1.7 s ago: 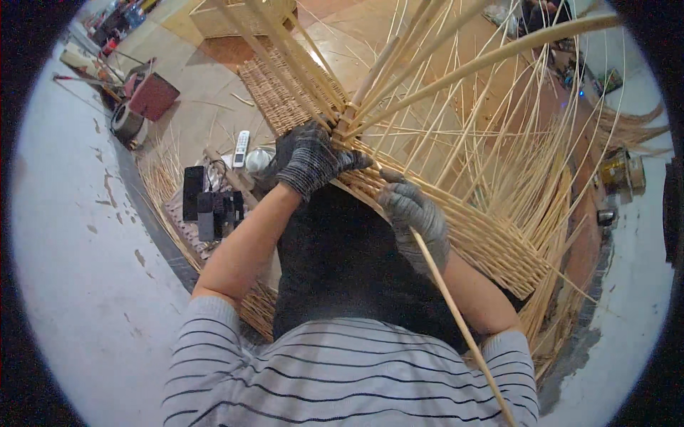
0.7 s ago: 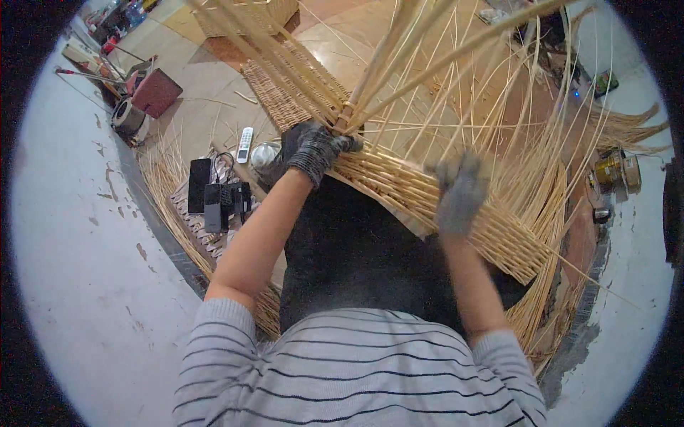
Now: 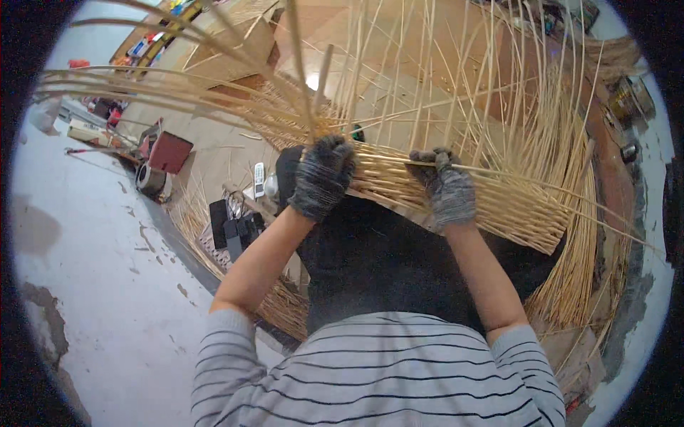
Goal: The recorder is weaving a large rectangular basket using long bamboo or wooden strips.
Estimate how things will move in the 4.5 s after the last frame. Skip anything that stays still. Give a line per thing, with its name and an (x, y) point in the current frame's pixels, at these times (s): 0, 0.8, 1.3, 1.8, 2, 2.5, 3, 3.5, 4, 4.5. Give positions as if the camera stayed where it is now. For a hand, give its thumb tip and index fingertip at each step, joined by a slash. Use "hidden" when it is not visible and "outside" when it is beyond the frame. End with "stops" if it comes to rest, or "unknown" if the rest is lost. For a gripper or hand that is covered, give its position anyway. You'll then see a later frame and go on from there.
large rectangular wicker basket with upright stakes: (427, 184) (433, 187) (430, 194) (428, 196) (442, 198) (454, 202) (465, 204) (419, 193) (383, 191) (401, 185)
long pale weaving strip: (497, 173) (515, 158) (548, 163) (562, 158) (575, 221) (597, 194) (601, 190) hidden hidden hidden
long pale weaving strip: hidden hidden hidden hidden hidden hidden hidden hidden (304, 111) (458, 164)
left hand: (363, 167)/(353, 138) (402, 151)/(384, 149) (445, 183)/(432, 168) (465, 165)/(438, 157) (503, 184)/(494, 142) (514, 188)/(490, 188) (543, 238)/(553, 199) (521, 219)/(526, 199) (310, 169)/(308, 145) (323, 165)/(319, 147)
right hand: (444, 152)/(442, 150) (484, 150)/(487, 146) (527, 150)/(525, 147) (541, 177)/(553, 162) (563, 210)/(569, 196) (577, 189)/(600, 180) (589, 186)/(592, 178) (580, 199)/(584, 196) (295, 136)/(303, 129) (457, 153)/(452, 153)

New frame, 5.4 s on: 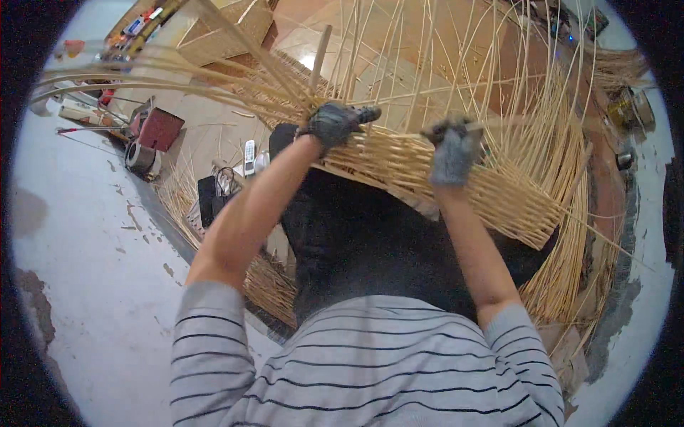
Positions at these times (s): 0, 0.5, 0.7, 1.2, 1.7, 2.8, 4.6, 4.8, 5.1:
large rectangular wicker basket with upright stakes: (417, 169) (419, 175) (426, 173) (424, 174) (430, 176) (432, 180) (419, 184) (433, 178) (419, 177)
long pale weaving strip: (476, 126) (499, 128) (461, 72) (485, 76) (470, 102) (564, 148) hidden hidden hidden
left hand: (376, 118)/(353, 128) (418, 160)/(402, 153) (422, 144)/(403, 141) (421, 140)/(406, 141) (437, 140)/(401, 134) (476, 159)/(454, 154) (263, 91)/(293, 88) (303, 73)/(330, 75) (288, 93)/(304, 85)
right hand: (455, 134)/(459, 134) (489, 121)/(488, 109) (474, 62)/(470, 54) (469, 75)/(462, 82) (464, 122)/(467, 122) (552, 137)/(557, 130) (513, 161)/(526, 133) (382, 98)/(377, 63) (339, 115)/(338, 98)

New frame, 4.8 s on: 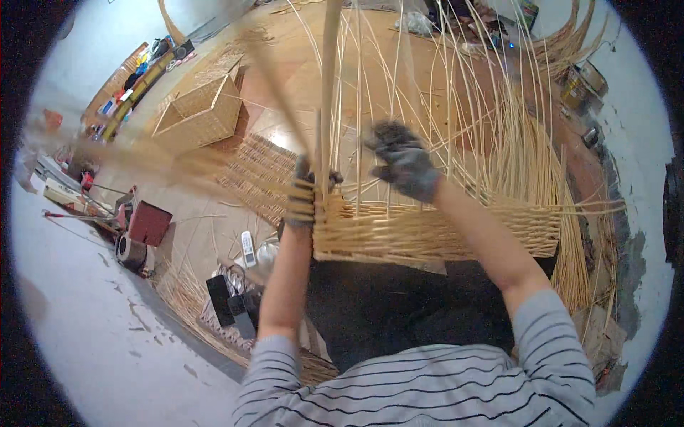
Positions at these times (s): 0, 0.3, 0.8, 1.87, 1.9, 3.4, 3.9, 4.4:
large rectangular wicker basket with upright stakes: (433, 230) (419, 231) (417, 221) (433, 229) (434, 226) (412, 227) (429, 227) (428, 221)
long pale weaving strip: hidden hidden (203, 166) (476, 285) (448, 242) (445, 176) (480, 155) (471, 167)
left hand: (298, 159)/(324, 158) (285, 179)/(298, 169) (294, 151)/(304, 143) (351, 218)/(347, 215) (353, 220)/(348, 217) (318, 210)/(315, 210) (368, 236)/(380, 196) (387, 205)/(375, 214)
right hand: (375, 171)/(364, 140) (340, 194)/(336, 178) (241, 199)/(245, 185) (388, 223)/(382, 216) (384, 218)/(379, 210) (415, 179)/(424, 168) (417, 173)/(423, 174) (478, 148)/(470, 151)

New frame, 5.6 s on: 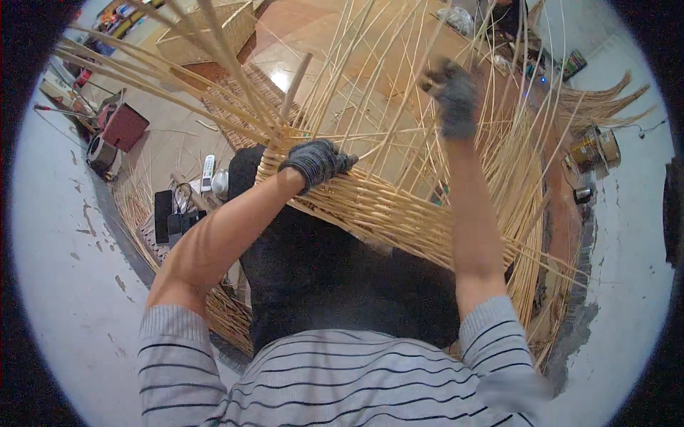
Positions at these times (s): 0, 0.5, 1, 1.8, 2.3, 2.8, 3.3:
large rectangular wicker basket with upright stakes: (385, 208) (382, 210) (389, 210) (392, 217) (405, 223) (406, 226) (426, 231)
long pale weaving strip: (427, 64) (503, 204) (503, 227) (526, 208) (516, 209) (554, 235) (527, 215)
left hand: (354, 161)/(329, 165) (343, 223)/(369, 170) (426, 144)/(415, 97) (446, 163)/(427, 170) (461, 226)/(447, 210) (476, 194)/(456, 172) (494, 263)/(504, 230)
right hand: (437, 79)/(434, 71) (469, 194)/(461, 195) (476, 204)/(470, 206) (505, 214)/(512, 205) (508, 209)/(510, 201) (538, 240)/(545, 227) (540, 197)/(542, 197)

